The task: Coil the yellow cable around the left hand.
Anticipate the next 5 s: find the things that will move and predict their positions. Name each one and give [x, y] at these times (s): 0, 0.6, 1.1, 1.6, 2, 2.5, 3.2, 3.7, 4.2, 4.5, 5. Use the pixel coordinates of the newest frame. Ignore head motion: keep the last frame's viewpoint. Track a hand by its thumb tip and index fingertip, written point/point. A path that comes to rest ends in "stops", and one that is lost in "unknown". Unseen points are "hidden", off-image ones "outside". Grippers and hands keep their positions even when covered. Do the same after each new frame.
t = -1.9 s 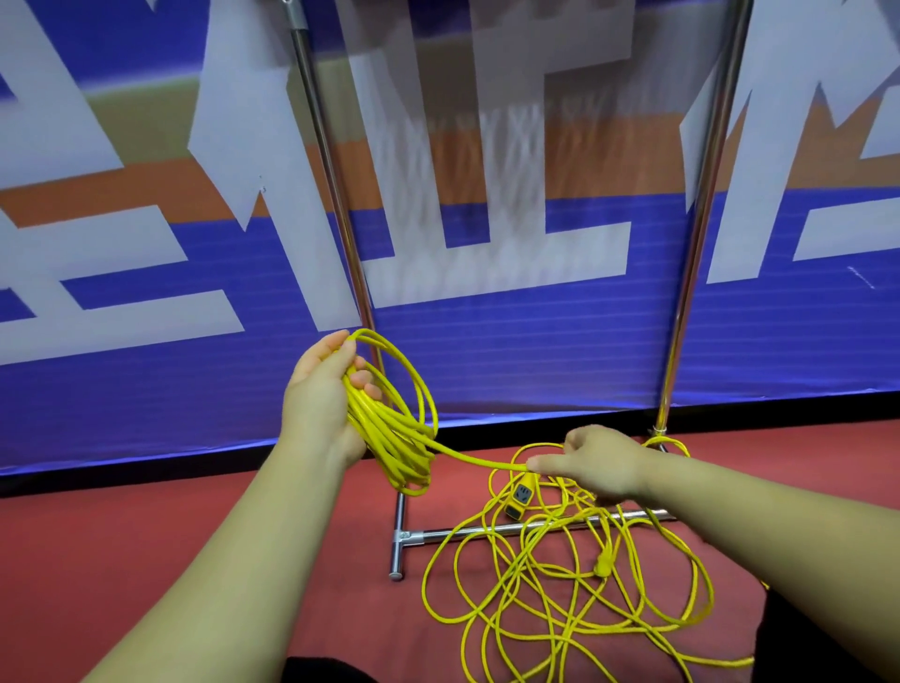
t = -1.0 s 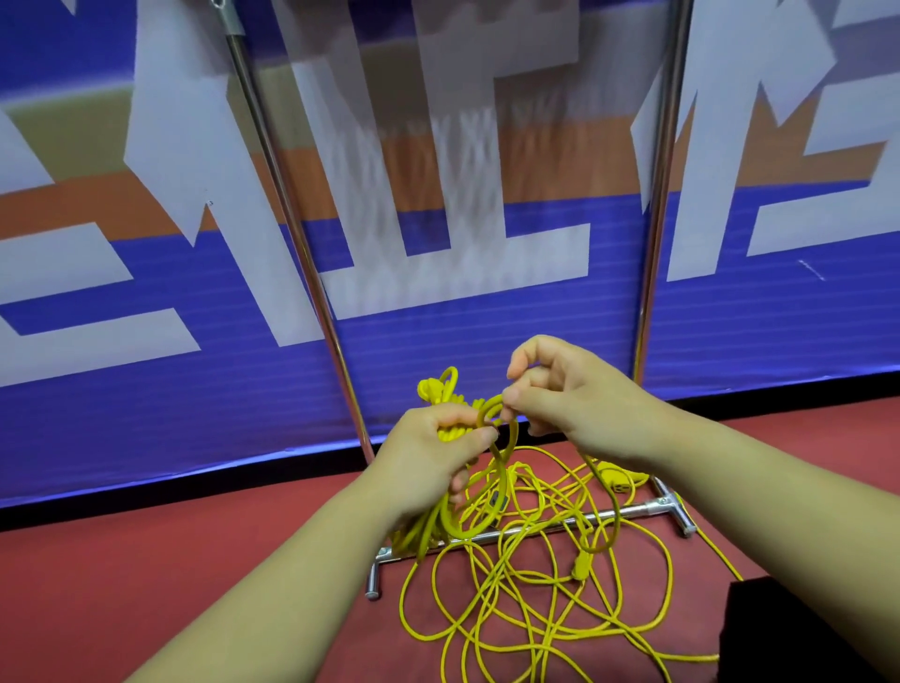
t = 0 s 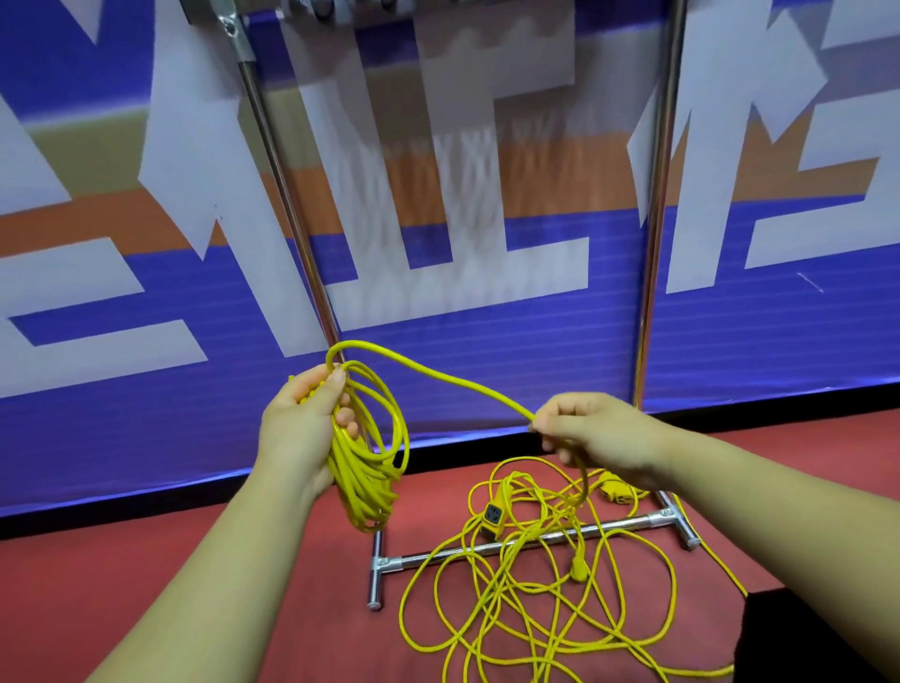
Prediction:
yellow extension cable with socket block: [363, 465] [374, 460] [448, 494] [505, 491] [500, 477] [437, 445] [322, 461] [345, 484] [444, 518] [427, 479] [383, 468]
left hand: [342, 372]/[342, 367] [366, 371]/[368, 358] [474, 424]/[478, 400] [520, 429]/[516, 385] [488, 386]/[496, 371] [431, 352]/[421, 317] [274, 376]/[269, 364] [371, 409]/[375, 398] [490, 448]/[496, 447] [450, 393]/[456, 388] [377, 381]/[374, 363]
right hand: [533, 425]/[532, 437] [527, 397]/[536, 413] [533, 394]/[521, 378] [524, 379]/[527, 368] [557, 381]/[559, 370] [506, 489]/[516, 451] [465, 495]/[499, 499] [488, 412]/[495, 424] [509, 397]/[504, 390] [532, 403]/[529, 409] [536, 402]/[528, 399]

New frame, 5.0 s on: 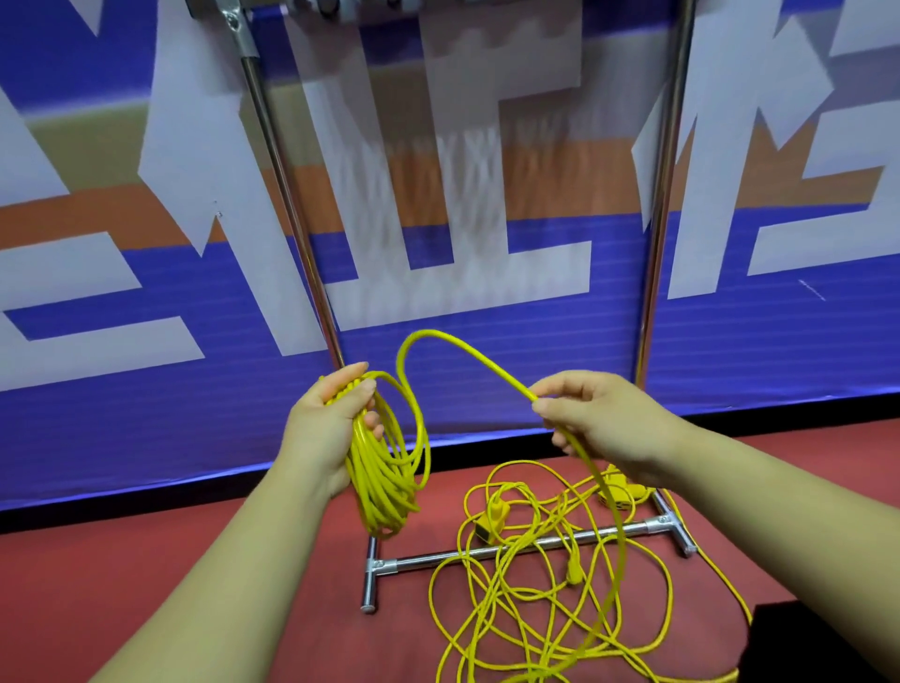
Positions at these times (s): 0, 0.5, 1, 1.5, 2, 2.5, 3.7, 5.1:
yellow extension cable with socket block: [380, 472] [385, 458] [443, 490] [485, 498] [486, 496] [444, 461] [339, 453] [432, 459]
left hand: [375, 383]/[372, 365] [386, 376]/[383, 355] [479, 423]/[484, 390] [510, 431]/[509, 391] [527, 445]/[523, 387] [449, 387]/[440, 360] [302, 372]/[293, 357] [459, 369]/[464, 365]
right hand: [536, 407]/[528, 404] [560, 457]/[568, 466] [545, 408]/[535, 405] [534, 375]/[532, 374] [539, 391]/[540, 388] [514, 436]/[537, 422] [489, 502]/[514, 507] [548, 475]/[568, 454]

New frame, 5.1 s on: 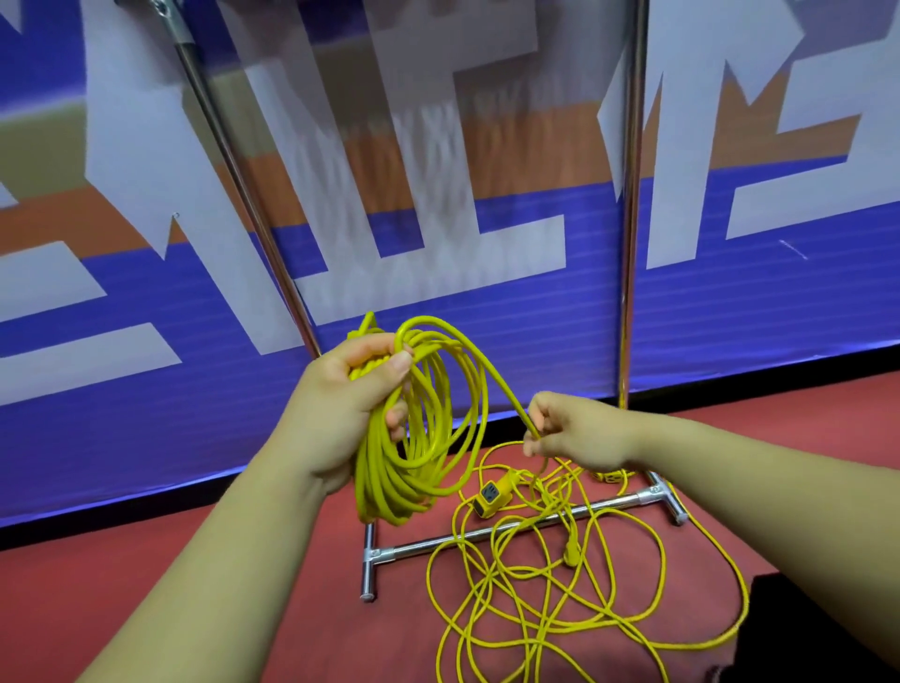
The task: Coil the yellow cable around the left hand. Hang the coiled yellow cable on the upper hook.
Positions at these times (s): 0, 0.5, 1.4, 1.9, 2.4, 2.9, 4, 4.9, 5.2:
yellow extension cable with socket block: [397, 451] [346, 493] [365, 456] [360, 504] [381, 551] [427, 608] [456, 568] [387, 522] [375, 525]
left hand: [411, 358]/[417, 354] [378, 408]/[378, 407] [359, 379]/[346, 353] [395, 425]/[390, 407] [421, 477]/[417, 467] [476, 536]/[473, 526] [499, 495]/[494, 485] [435, 464]/[439, 391] [428, 465]/[443, 420]
right hand: [521, 457]/[540, 434] [519, 299]/[536, 292] [556, 427]/[545, 429] [546, 425]/[544, 416] [538, 513]/[527, 467] [607, 669]/[594, 627] [535, 559]/[544, 526] [508, 513]/[481, 407] [495, 477]/[460, 396]

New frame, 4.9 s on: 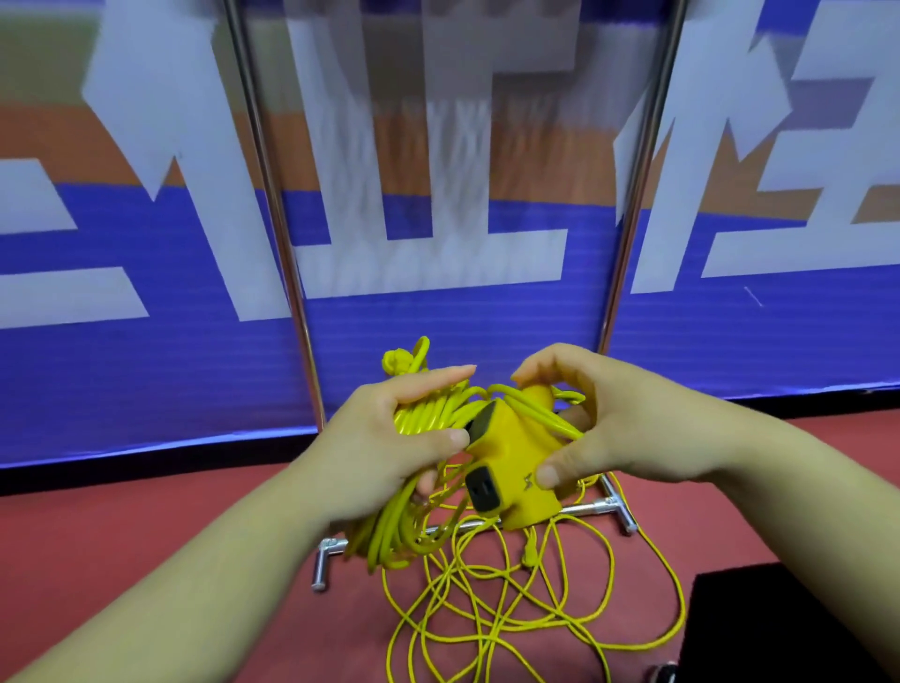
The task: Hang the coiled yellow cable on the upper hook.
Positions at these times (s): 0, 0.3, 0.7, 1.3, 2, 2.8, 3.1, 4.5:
yellow extension cable with socket block: [415, 486] [400, 488] [397, 488] [402, 485] [409, 457] [404, 486] [412, 492] [418, 476]
left hand: [466, 434]/[478, 364] [456, 436]/[476, 394] [450, 417]/[465, 385] [445, 398]/[457, 387] [460, 406]/[443, 384] [449, 412]/[452, 391] [461, 422]/[464, 397] [447, 427]/[446, 390]
right hand: [541, 485]/[516, 385] [529, 450]/[494, 372] [522, 417]/[511, 370] [507, 441]/[541, 381] [488, 408]/[532, 375] [496, 429]/[508, 393] [497, 439]/[535, 400] [523, 408]/[525, 397]

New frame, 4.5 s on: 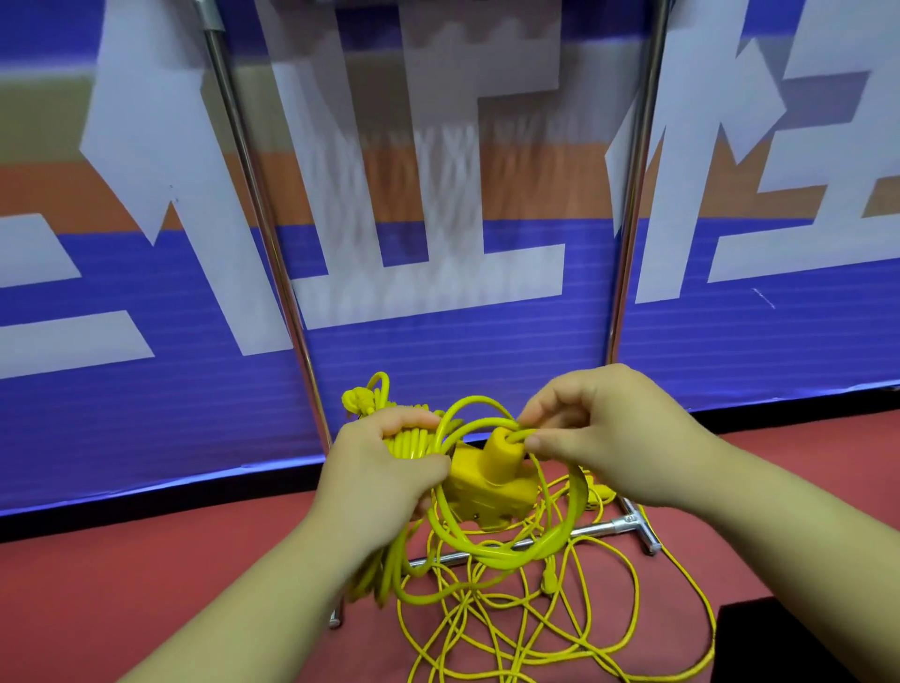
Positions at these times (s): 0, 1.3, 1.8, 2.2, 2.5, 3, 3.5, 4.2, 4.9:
yellow extension cable with socket block: [415, 521] [400, 515] [407, 522] [412, 527] [395, 520] [391, 507] [387, 509] [392, 502] [403, 504]
left hand: [445, 465]/[442, 426] [436, 443]/[436, 404] [446, 451]/[454, 409] [452, 454]/[460, 412] [437, 443]/[444, 402] [420, 431]/[422, 391] [421, 429]/[421, 384] [420, 422]/[415, 380] [430, 426]/[425, 386]
right hand: [521, 443]/[522, 432] [548, 394]/[540, 394] [547, 477]/[496, 447] [544, 484]/[497, 446] [539, 475]/[512, 426] [561, 370]/[585, 346] [542, 419]/[542, 403] [528, 486]/[529, 423] [557, 428]/[492, 390]

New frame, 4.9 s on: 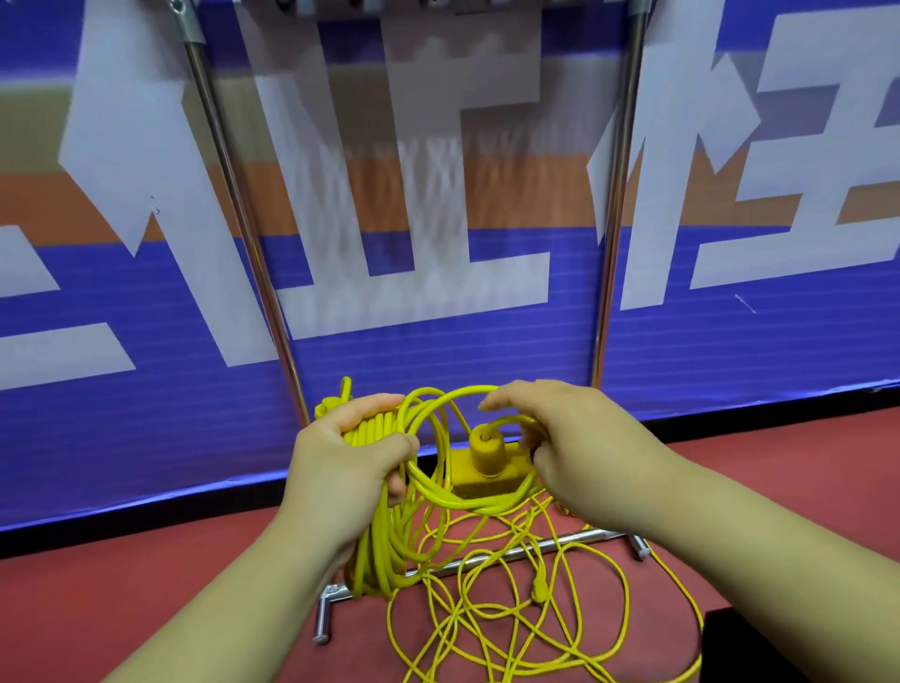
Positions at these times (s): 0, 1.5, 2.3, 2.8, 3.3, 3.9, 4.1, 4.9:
yellow extension cable with socket block: [385, 518] [426, 544] [421, 533] [387, 503] [404, 511] [407, 524] [432, 539] [454, 547]
left hand: [413, 438]/[408, 398] [442, 458]/[439, 427] [428, 454]/[429, 430] [384, 424]/[381, 395] [407, 430]/[405, 399] [445, 444]/[438, 437] [487, 464]/[468, 446] [490, 474]/[480, 477]
right hand: [539, 439]/[474, 401] [547, 333]/[530, 309] [572, 394]/[567, 371] [541, 419]/[545, 396] [438, 524]/[429, 510] [494, 424]/[511, 447] [487, 418]/[504, 435] [501, 461]/[487, 439]

